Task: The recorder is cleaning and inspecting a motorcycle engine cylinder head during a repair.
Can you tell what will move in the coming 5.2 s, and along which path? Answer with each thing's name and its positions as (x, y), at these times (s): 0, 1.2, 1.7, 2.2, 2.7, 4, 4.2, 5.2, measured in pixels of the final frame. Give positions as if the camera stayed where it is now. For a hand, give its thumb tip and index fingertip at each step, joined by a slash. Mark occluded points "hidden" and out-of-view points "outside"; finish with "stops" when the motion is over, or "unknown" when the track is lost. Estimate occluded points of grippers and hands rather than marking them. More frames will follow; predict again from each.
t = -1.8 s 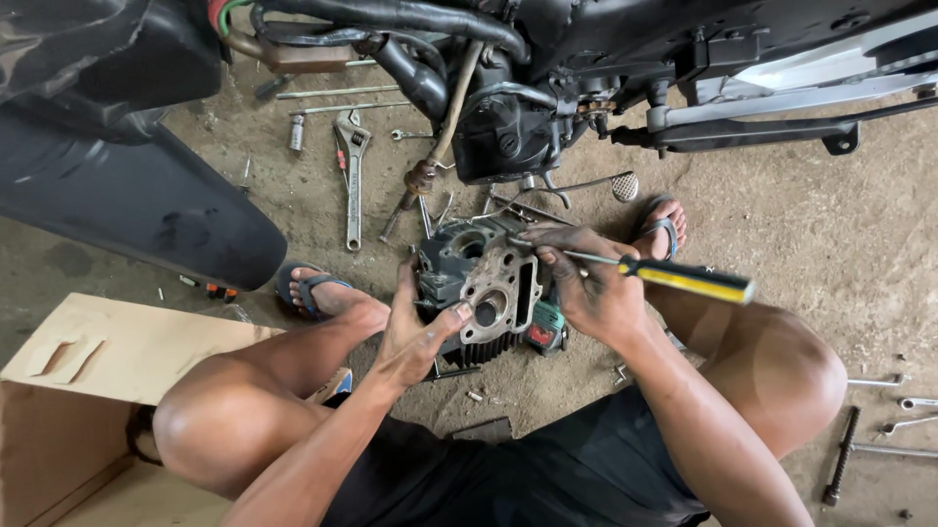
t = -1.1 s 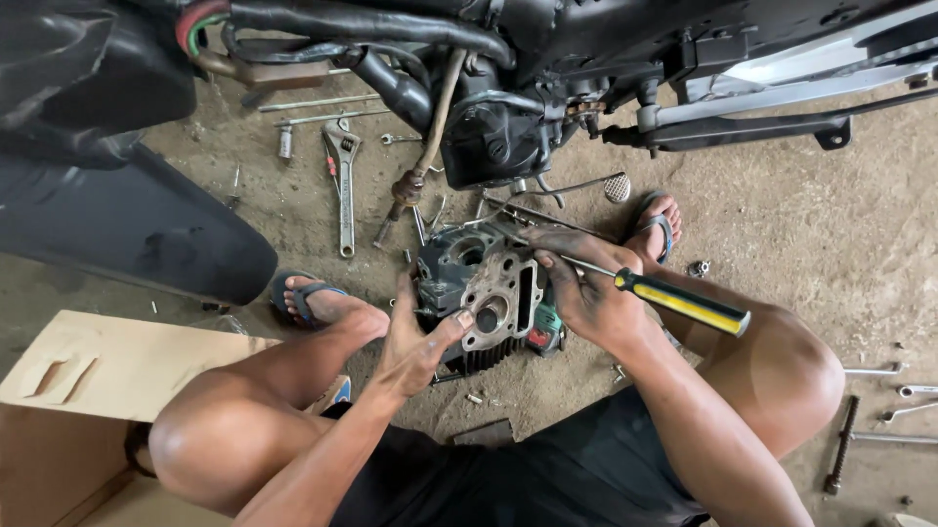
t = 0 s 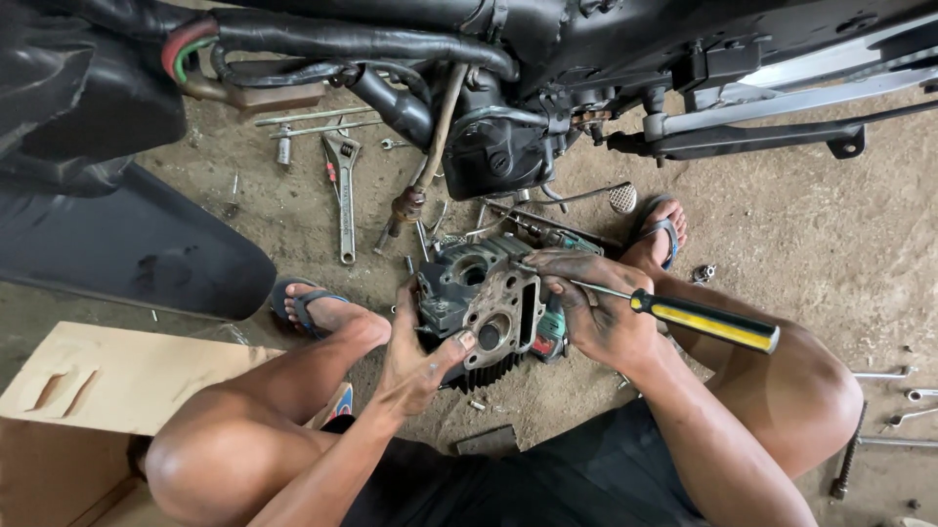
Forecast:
yellow and black screwdriver: (645, 302) (619, 334) (595, 363) (589, 361) (562, 370) (564, 364) (567, 367) (566, 356)
left hand: (474, 340)/(438, 278) (478, 336)/(441, 276) (465, 323)/(422, 289) (480, 317)/(426, 281) (472, 318)/(426, 283) (465, 319)/(442, 288) (468, 319)/(445, 287) (469, 318)/(451, 289)
right hand: (551, 273)/(543, 272) (543, 277)/(536, 271) (532, 301)/(515, 291) (533, 300)/(511, 290) (518, 329)/(501, 287) (526, 319)/(503, 282) (528, 336)/(508, 286) (522, 321)/(508, 275)

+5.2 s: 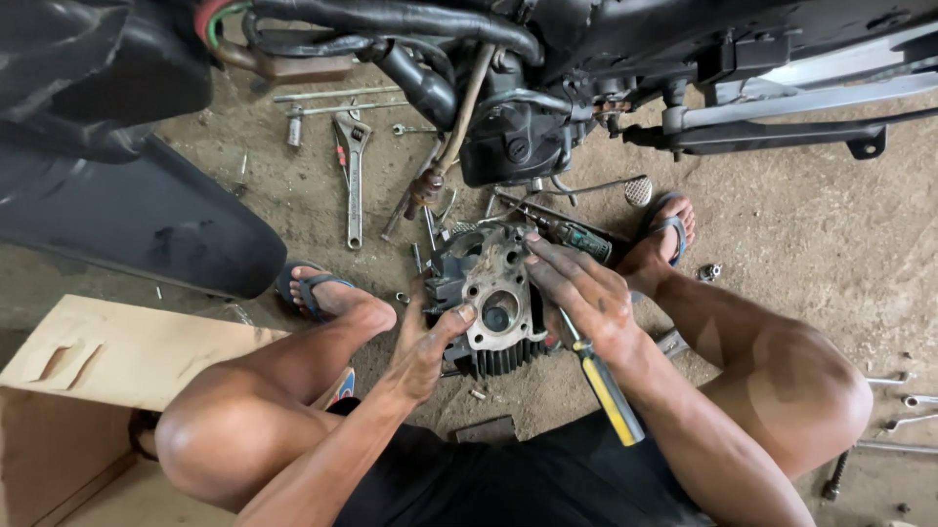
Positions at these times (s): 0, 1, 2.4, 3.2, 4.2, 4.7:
yellow and black screwdriver: (582, 347) (603, 358) (612, 349) (631, 333) (608, 345) (609, 342)
left hand: (482, 304)/(463, 276) (485, 307)/(452, 268) (484, 316)/(459, 271) (484, 316)/(473, 275) (475, 309)/(466, 278) (466, 316)/(458, 295)
right hand: (539, 310)/(525, 263) (543, 289)/(527, 277) (546, 278)/(536, 272) stops

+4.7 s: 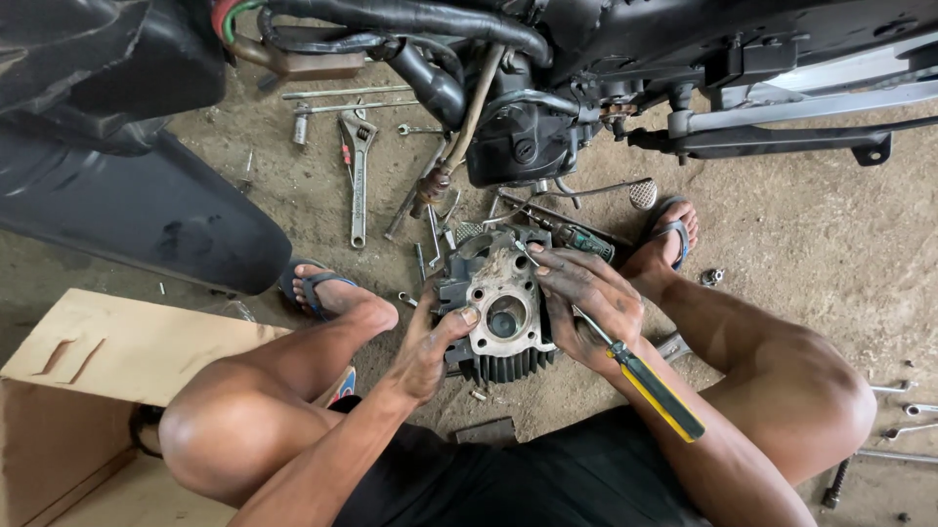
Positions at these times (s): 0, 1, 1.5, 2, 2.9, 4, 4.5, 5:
yellow and black screwdriver: (613, 346) (606, 352) (607, 348) (577, 374) (606, 347) (604, 371) (644, 347) (589, 378)
left hand: (469, 318)/(461, 297) (480, 322)/(462, 282) (476, 309)/(464, 287) (466, 316)/(452, 291) (492, 315)/(450, 269) (486, 315)/(463, 278) (474, 310)/(460, 284) (460, 295)/(450, 276)
right hand: (548, 277)/(535, 275) (548, 276)/(534, 274) (542, 276)/(527, 270) (517, 301)/(509, 296) (519, 292)/(517, 289) (516, 306)/(515, 300) (554, 269)/(557, 270) (521, 314)/(523, 311)

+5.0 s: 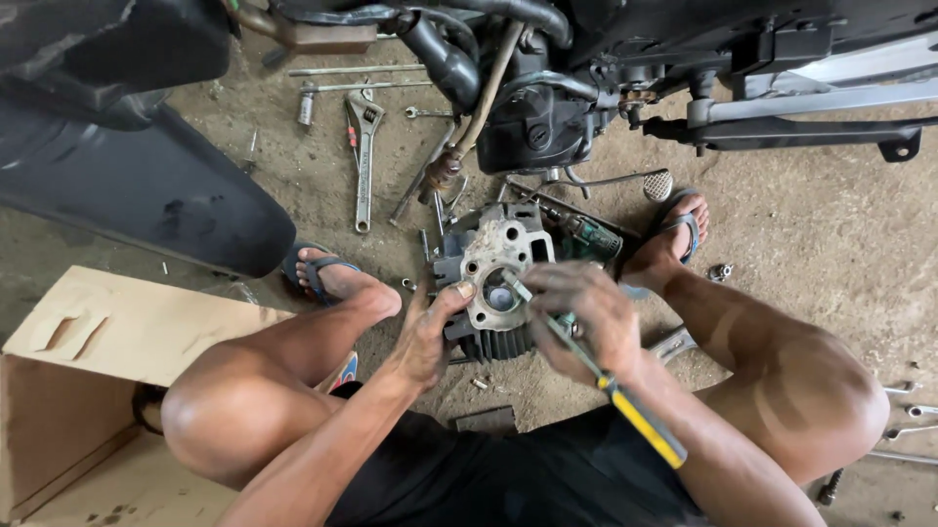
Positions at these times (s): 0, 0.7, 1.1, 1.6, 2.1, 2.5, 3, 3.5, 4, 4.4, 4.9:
yellow and black screwdriver: (598, 373) (596, 357) (593, 365) (594, 361) (604, 344) (616, 335) (615, 336) (616, 334) (621, 335) (622, 333) (632, 328)
left hand: (468, 285)/(457, 265) (471, 289)/(457, 267) (472, 290)/(452, 267) (485, 284)/(447, 257) (475, 293)/(441, 265) (482, 291)/(457, 259) (495, 290)/(435, 254) (491, 290)/(437, 256) (492, 298)/(461, 264) (488, 299)/(460, 265) (484, 302)/(453, 258)
right hand: (530, 306)/(532, 302) (527, 303)/(532, 302) (530, 297)/(538, 295) (536, 290)/(541, 289) (548, 274)/(557, 272) (559, 259)/(567, 262) (552, 260)/(559, 265) (548, 264)/(554, 266) (553, 265)/(559, 266) (555, 260)/(566, 261) (560, 260)/(569, 263)

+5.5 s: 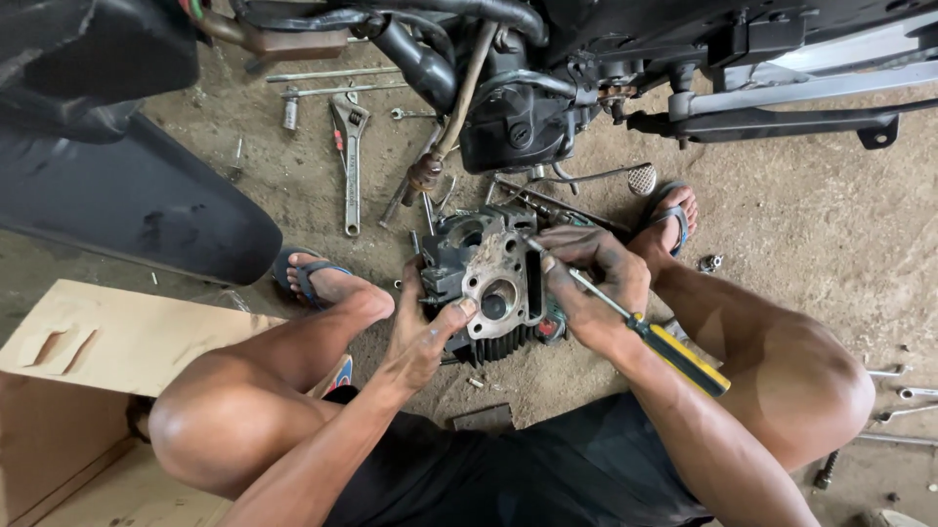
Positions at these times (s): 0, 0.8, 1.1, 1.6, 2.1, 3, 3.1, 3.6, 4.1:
yellow and black screwdriver: (629, 316) (619, 325) (606, 334) (594, 338) (597, 333) (607, 321) (600, 325) (617, 314) (630, 308)

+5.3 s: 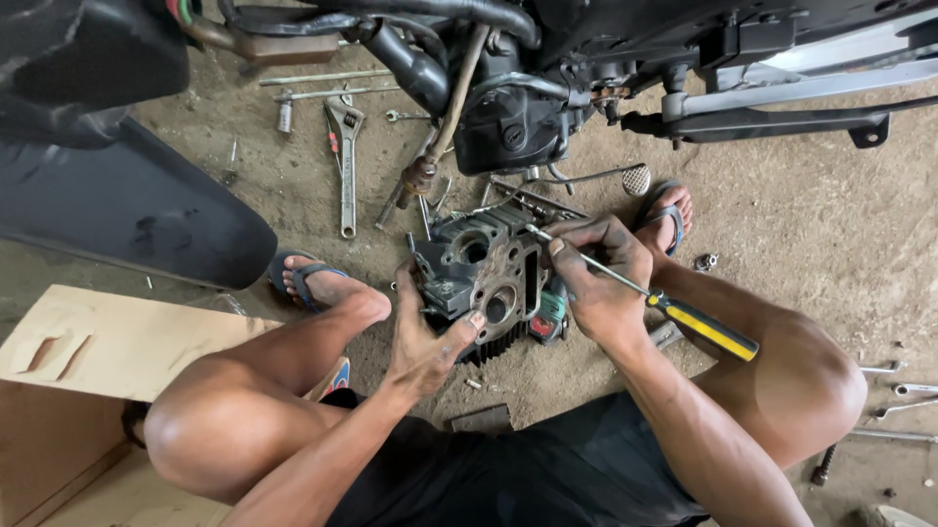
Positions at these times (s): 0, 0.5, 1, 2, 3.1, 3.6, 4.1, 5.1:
yellow and black screwdriver: (645, 294) (644, 298) (642, 299) (639, 303) (631, 304) (640, 302) (633, 311) (684, 296)
left hand: (481, 321)/(430, 258) (482, 322)/(432, 253) (482, 324)/(434, 257) (473, 323)/(428, 260) (486, 322)/(436, 257) (484, 323)/(438, 255) (463, 322)/(426, 273) (499, 335)/(434, 238)
right hand: (554, 241)/(563, 246) (553, 243)/(564, 246) (553, 239)/(560, 241) (553, 241)/(564, 245) (545, 245)/(553, 248) (553, 246)/(562, 246) (540, 249)/(553, 251) (596, 245)/(587, 235)

